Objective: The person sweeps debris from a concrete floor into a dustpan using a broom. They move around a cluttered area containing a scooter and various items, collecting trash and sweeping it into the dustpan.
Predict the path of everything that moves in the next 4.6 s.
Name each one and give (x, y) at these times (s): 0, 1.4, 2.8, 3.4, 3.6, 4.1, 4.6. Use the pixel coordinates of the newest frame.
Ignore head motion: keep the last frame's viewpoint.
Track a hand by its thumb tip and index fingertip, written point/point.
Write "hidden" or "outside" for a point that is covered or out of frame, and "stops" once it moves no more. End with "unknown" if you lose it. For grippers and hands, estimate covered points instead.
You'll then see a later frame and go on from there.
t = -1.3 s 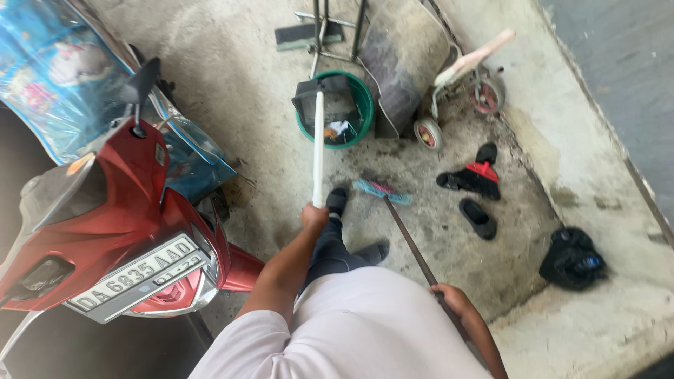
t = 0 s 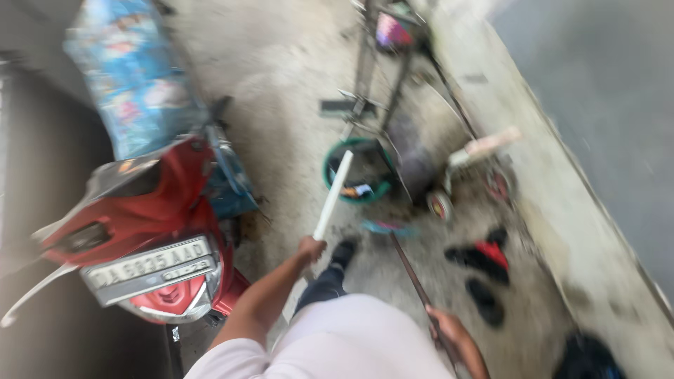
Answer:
black dustpan with white handle: (360, 168) (412, 223) (448, 372) outside outside outside outside
broom with blue and pink bristles: (409, 268) (444, 314) outside outside outside outside outside
left hand: (326, 243)/(324, 247) (347, 247)/(347, 250) (441, 327)/(429, 329) outside outside outside outside
right hand: (424, 305)/(429, 326) (453, 347)/(446, 344) outside outside outside outside outside

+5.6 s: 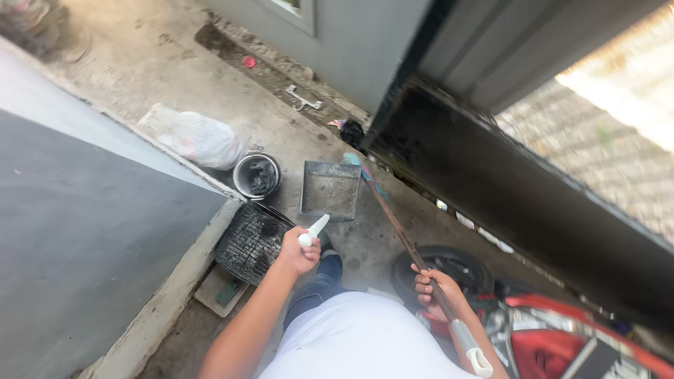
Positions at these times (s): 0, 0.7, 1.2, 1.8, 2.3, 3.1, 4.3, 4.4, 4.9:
black dustpan with white handle: (330, 192) (306, 143) (314, 100) (308, 98) (309, 103) (289, 71) (235, 24) (234, 15) outside
broom with blue and pink bristles: (392, 219) (356, 139) (367, 122) (379, 119) (354, 89) (352, 96) (334, 65) (332, 60) (321, 47)
crumpled black plastic bag: (353, 133) (353, 133) (353, 133) (332, 114) (297, 87) (291, 77) (282, 62) (282, 59) (277, 50)
pink and white wrapper: (337, 123) (337, 123) (337, 123) hidden hidden hidden (290, 40) (290, 36) (301, 96)
left hand: (305, 226)/(317, 229) (292, 184)/(299, 190) (298, 157)/(308, 159) (293, 148)/(302, 151) (291, 152)/(301, 155) (279, 129)/(290, 130) (235, 44)/(234, 46) (237, 36)/(236, 38) (235, 14)/(233, 16)
right hand: (423, 266)/(414, 263) (386, 184)/(389, 187) (371, 150)/(370, 154) (404, 151)/(399, 159) (404, 142)/(405, 149) (365, 119)/(370, 125) (364, 94)/(370, 97) (361, 92)/(366, 96) (353, 77)/(357, 82)

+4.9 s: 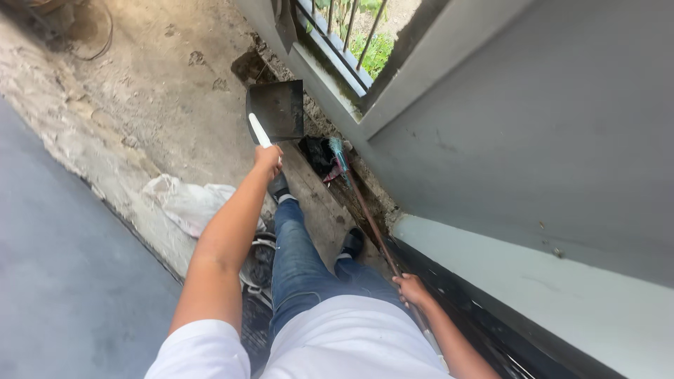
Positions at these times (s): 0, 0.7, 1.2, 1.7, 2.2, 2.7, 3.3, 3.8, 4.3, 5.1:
black dustpan with white handle: (275, 112) (265, 102) (274, 115) (269, 114) (261, 126) (247, 115) (191, 83) (193, 23) (227, 55) (89, 52)
broom with blue and pink bristles: (368, 214) (322, 166) (353, 194) (338, 198) (320, 177) (280, 177) (304, 141) (305, 126) (294, 121) (232, 117)
crumpled black plastic bag: (318, 155) (294, 112) (309, 131) (303, 129) (295, 115) (272, 92) (237, 73) (245, 58) (244, 65) (163, 75)
pink and white wrapper: (331, 178) (331, 178) (331, 178) (313, 153) (311, 147) stops
left hand: (279, 152)/(277, 152) (287, 154)/(276, 151) (281, 156)/(273, 156) (283, 148)/(275, 148) (259, 151)/(258, 153) (213, 159)/(219, 161) (214, 132)/(212, 134) (248, 100)/(225, 96) (276, 120)/(256, 119) (203, 159)/(178, 157)
right hand: (393, 278)/(395, 279) (353, 234)/(348, 236) (383, 277)/(383, 283) (356, 253)/(358, 256) (357, 255)/(359, 260) (339, 242)/(343, 242) (354, 214)/(355, 217) (336, 188)/(339, 192) (321, 168)/(325, 171) (310, 188)/(311, 191)

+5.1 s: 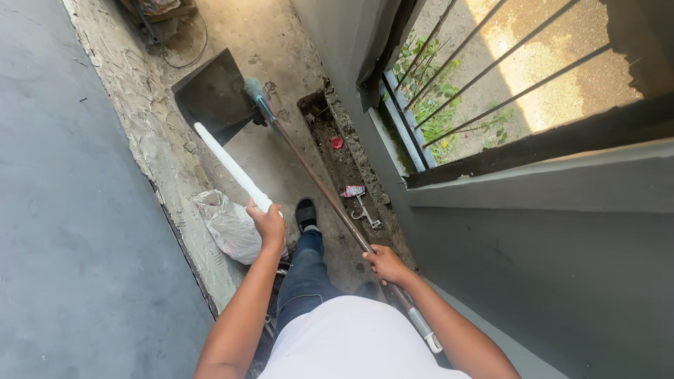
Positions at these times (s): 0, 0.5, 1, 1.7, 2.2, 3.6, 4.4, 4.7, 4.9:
black dustpan with white handle: (215, 98) (197, 99) (239, 109) (244, 123) (277, 153) (303, 163) (285, 167) (292, 171) (292, 174)
broom with blue and pink bristles: (311, 172) (365, 208) (376, 227) (369, 226) (386, 227) (365, 214) (375, 219) stops
pink and white wrapper: (353, 191) (353, 191) (353, 191) (353, 191) (353, 191) (339, 184) (338, 180) (337, 177) (337, 175)
left hand: (277, 206)/(254, 196) (274, 212)/(249, 202) (272, 229)/(253, 216) (269, 238)/(251, 225) (281, 247)/(267, 234) (281, 202)/(283, 202) (271, 192)/(273, 194) (265, 191)/(272, 191) (263, 192)/(267, 194)
right hand: (364, 254)/(364, 256) (396, 290)/(397, 295) (396, 274)/(392, 277) (391, 271)/(388, 274) (411, 285)/(407, 288) (385, 259)/(383, 262) (404, 277)/(394, 279) (406, 281)/(396, 283) (406, 283)/(398, 284)

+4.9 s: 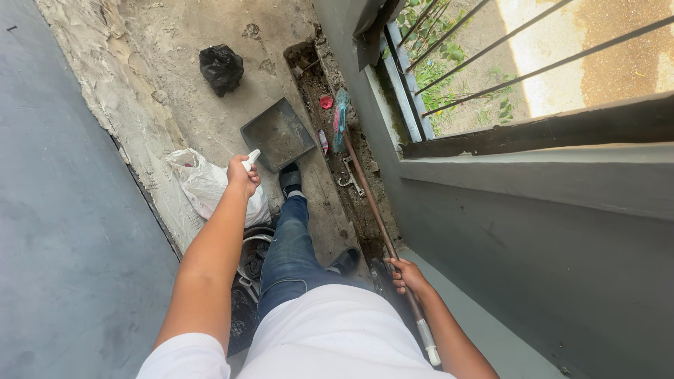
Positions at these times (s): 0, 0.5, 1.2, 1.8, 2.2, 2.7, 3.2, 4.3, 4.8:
black dustpan with white handle: (278, 136) (273, 136) (269, 132) (269, 132) (269, 132) (269, 132) (269, 132) (239, 125) (230, 127)
broom with blue and pink bristles: (366, 189) (359, 185) (369, 181) (374, 169) (369, 155) (364, 154) (357, 153) (269, 55) (248, 75)
crumpled black plastic bag: (221, 68) (221, 68) (221, 68) (221, 68) (221, 68) (221, 68) (221, 68) (221, 68) (166, 42)
pink and white wrapper: (323, 141) (323, 141) (323, 141) (326, 136) (328, 140) (296, 136) (237, 121) (189, 116) (183, 119)
left hand: (245, 157)/(251, 160) (240, 158)/(249, 161) (319, 139)/(316, 132) (334, 162)/(330, 155) (333, 156)/(331, 154) (306, 161)/(292, 152) (223, 169)/(237, 177) (209, 145)/(217, 148) (196, 126)/(203, 129)
right hand: (393, 261)/(385, 261) (386, 247)/(378, 249) (395, 255)/(390, 244) (388, 185)/(390, 184) (353, 142)/(353, 143) (368, 159)/(367, 158) (359, 168)/(360, 158) (274, 62)/(274, 69) (278, 109)/(279, 95)

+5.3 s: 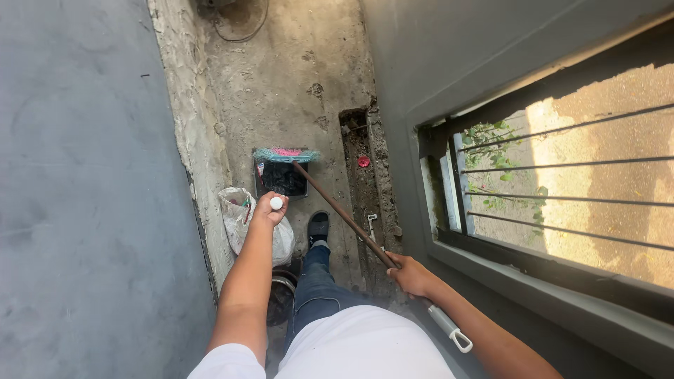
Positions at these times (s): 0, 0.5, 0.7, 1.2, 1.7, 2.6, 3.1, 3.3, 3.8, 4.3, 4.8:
black dustpan with white handle: (282, 179) (300, 161) (316, 155) (350, 214) (372, 277) (345, 365) outside outside outside outside outside
broom with blue and pink bristles: (342, 213) (380, 219) (396, 233) (436, 367) outside outside outside outside outside outside outside
crumpled black plastic bag: (282, 177) (301, 155) (318, 153) (339, 219) (351, 273) (324, 349) outside outside outside outside outside
pink and white wrapper: (260, 168) (288, 145) (311, 139) (374, 215) (414, 300) outside outside outside outside outside outside
left hand: (279, 190)/(280, 191) (287, 207)/(292, 208) (300, 209)/(304, 209) (341, 244)/(338, 249) (389, 306)/(380, 307) outside outside outside outside outside outside
right hand: (389, 273)/(387, 252) (419, 300)/(420, 275) (429, 316)/(430, 290) outside outside outside outside outside outside outside outside

